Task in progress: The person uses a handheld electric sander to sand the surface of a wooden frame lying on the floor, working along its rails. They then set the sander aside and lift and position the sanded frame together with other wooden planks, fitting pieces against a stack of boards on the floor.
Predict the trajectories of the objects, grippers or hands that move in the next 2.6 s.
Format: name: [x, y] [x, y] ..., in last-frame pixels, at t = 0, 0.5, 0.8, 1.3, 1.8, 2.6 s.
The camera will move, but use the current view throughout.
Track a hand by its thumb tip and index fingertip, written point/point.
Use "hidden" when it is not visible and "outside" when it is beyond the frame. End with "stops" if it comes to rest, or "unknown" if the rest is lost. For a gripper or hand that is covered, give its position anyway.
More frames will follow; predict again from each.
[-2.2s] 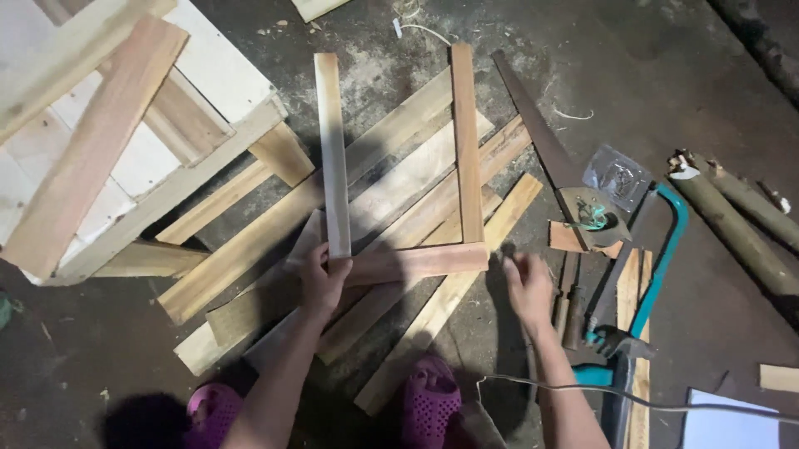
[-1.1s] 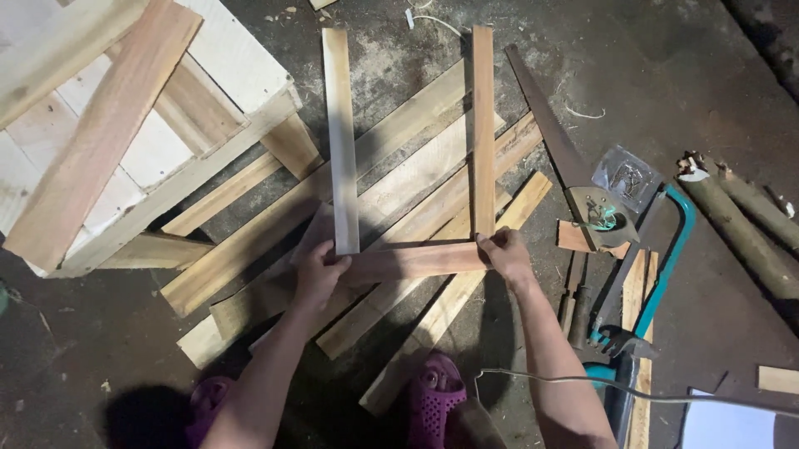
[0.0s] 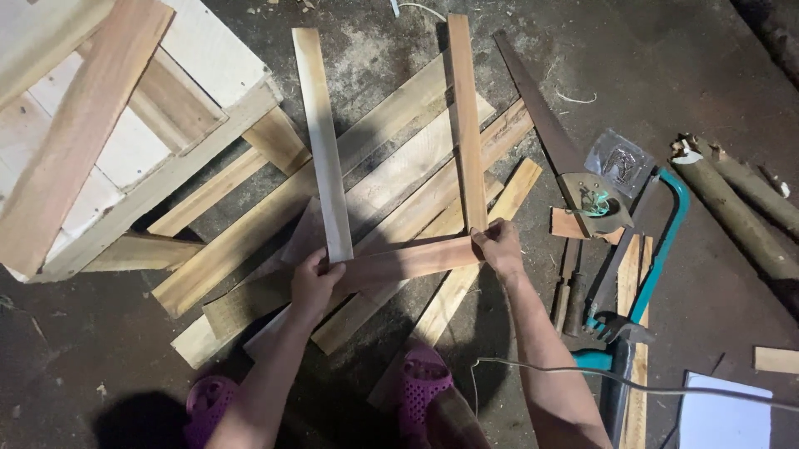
U-shaped wooden frame: [407, 263] [412, 263] [416, 255] [444, 222] [484, 136] [481, 294]
left hand: [348, 262]/[328, 250] [347, 266]/[328, 253] [352, 251]/[335, 237] [344, 227]/[320, 197] [186, 162]/[275, 159] outside/[72, 380]
right hand: [470, 234]/[487, 231] [476, 231]/[489, 230] [483, 226]/[492, 227] [544, 188]/[545, 178] [749, 120]/[680, 90] [724, 276]/[724, 249]

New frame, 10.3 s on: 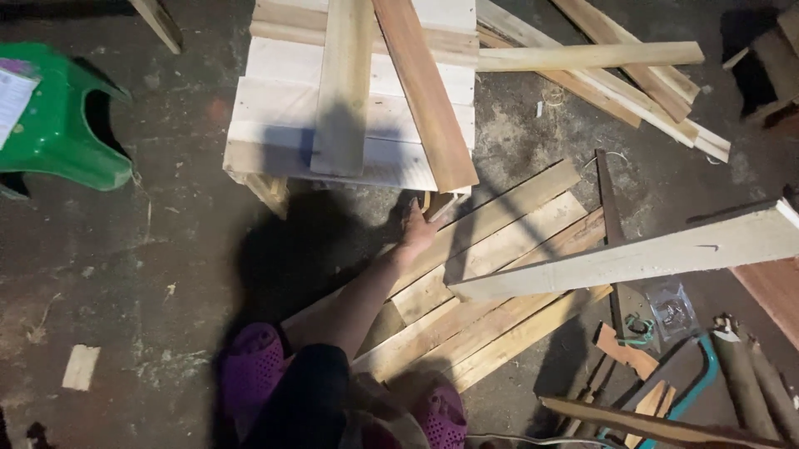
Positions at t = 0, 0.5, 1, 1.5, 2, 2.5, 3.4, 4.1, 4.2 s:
U-shaped wooden frame: hidden [697, 220] [493, 103] [422, 140] [408, 121] [384, 106] [389, 103] [433, 124] [444, 121]
small slatted wooden table: [356, 87] [373, 72] stops
left hand: [446, 218]/[417, 198] [340, 262]/[342, 230] [274, 237]/[272, 219] [268, 224]/[265, 217] [272, 216]/[272, 214] [279, 213]/[271, 212] [280, 207]/[270, 214] [290, 217]/[261, 193] [287, 217]/[255, 187]

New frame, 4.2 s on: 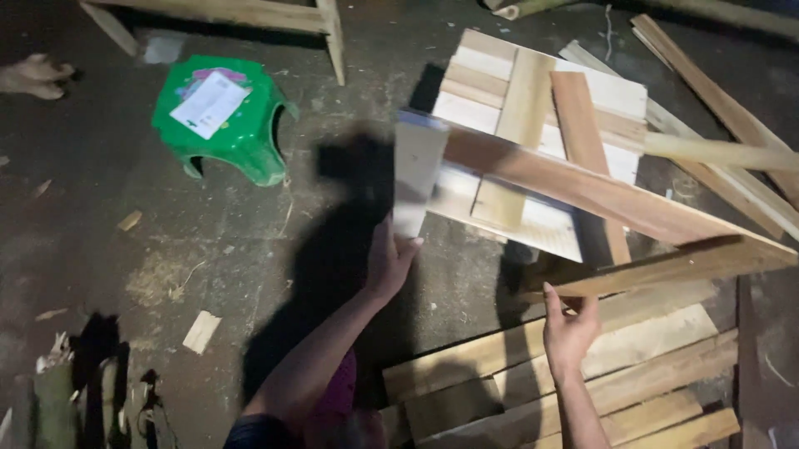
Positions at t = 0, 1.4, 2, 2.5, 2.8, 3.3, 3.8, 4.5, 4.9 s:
U-shaped wooden frame: [587, 190] [511, 164] [562, 172] [552, 170] [543, 171] [549, 175] [552, 178] [584, 191] [581, 187]
left hand: [416, 247]/[397, 215] [413, 219]/[405, 208] [414, 226]/[402, 222] [439, 235]/[402, 215] [430, 229]/[403, 215] [438, 233]/[398, 208] [429, 229]/[406, 220] [441, 239]/[407, 214] [437, 239]/[404, 213]
right hand: [550, 291]/[567, 294] [569, 271]/[600, 266] [568, 277]/[596, 278] [563, 277]/[597, 275] [564, 276]/[598, 274] [567, 279]/[599, 279] [566, 301]/[588, 293] [480, 199]/[526, 206] [491, 219]/[523, 227]

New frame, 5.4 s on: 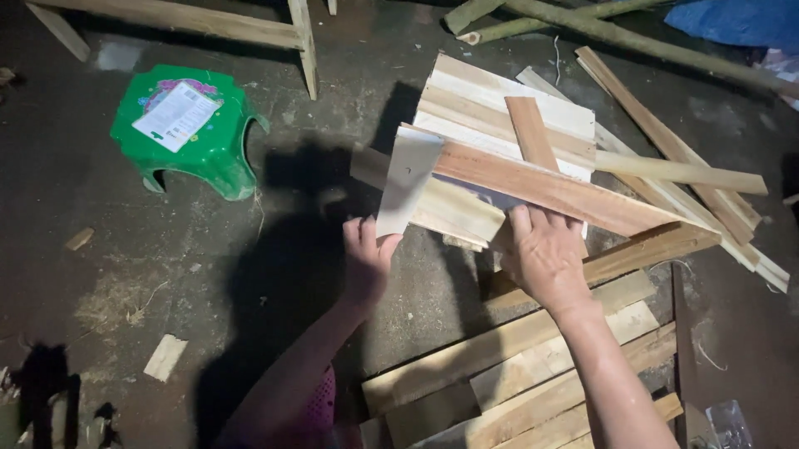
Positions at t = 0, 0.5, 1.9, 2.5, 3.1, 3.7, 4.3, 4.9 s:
U-shaped wooden frame: [543, 190] [552, 198] [533, 192] [537, 197] [536, 201] [530, 199] [529, 200] [514, 197]
pale yellowish wooden plank: [449, 210] [455, 219] [475, 232] [478, 234] [476, 238] [474, 234] [469, 234] [464, 232]
left hand: [405, 238]/[377, 216] [400, 238]/[351, 165] [397, 230]/[381, 205] [392, 228]/[381, 208] [388, 230]/[378, 205] [384, 230]/[371, 199] [385, 230]/[374, 205] [384, 231]/[370, 215]
right hand: [507, 260]/[515, 217] [520, 267]/[524, 225] [579, 279]/[579, 271] [579, 279]/[589, 261] [580, 279]/[586, 277] [575, 279]/[583, 286] [571, 284]/[579, 290] [564, 286]/[574, 277]

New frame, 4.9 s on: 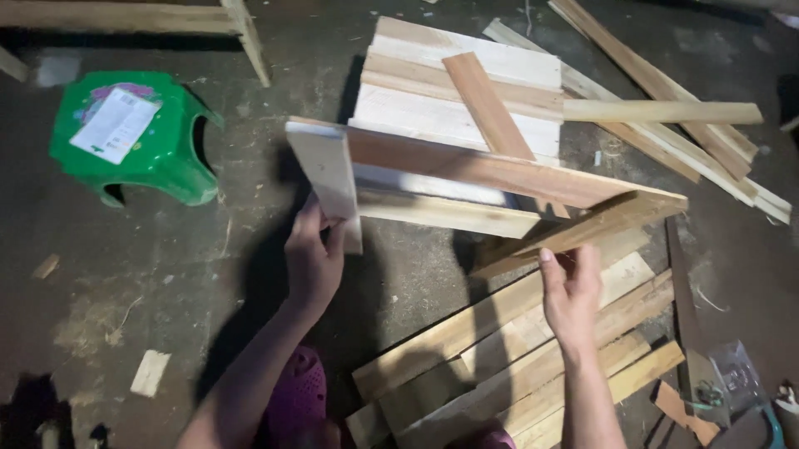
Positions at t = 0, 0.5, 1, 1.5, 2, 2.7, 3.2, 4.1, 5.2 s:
U-shaped wooden frame: [481, 168] [441, 162] [426, 155] [445, 153] [485, 154] [486, 158] [489, 163] [476, 160] [476, 163]
left hand: [346, 223]/[329, 208] [355, 220]/[332, 193] [355, 221]/[338, 193] [360, 213]/[341, 194] [364, 211]/[340, 187] [355, 209]/[339, 198] [344, 221]/[333, 184] [369, 222]/[333, 199] [368, 218]/[333, 204]
right hand: [547, 256]/[557, 246] [541, 248]/[556, 239] [543, 247]/[562, 230] [541, 250]/[559, 240] [540, 253]/[559, 243] [538, 255]/[561, 240] [549, 260]/[572, 235] [543, 254]/[562, 242] [543, 258]/[564, 242]

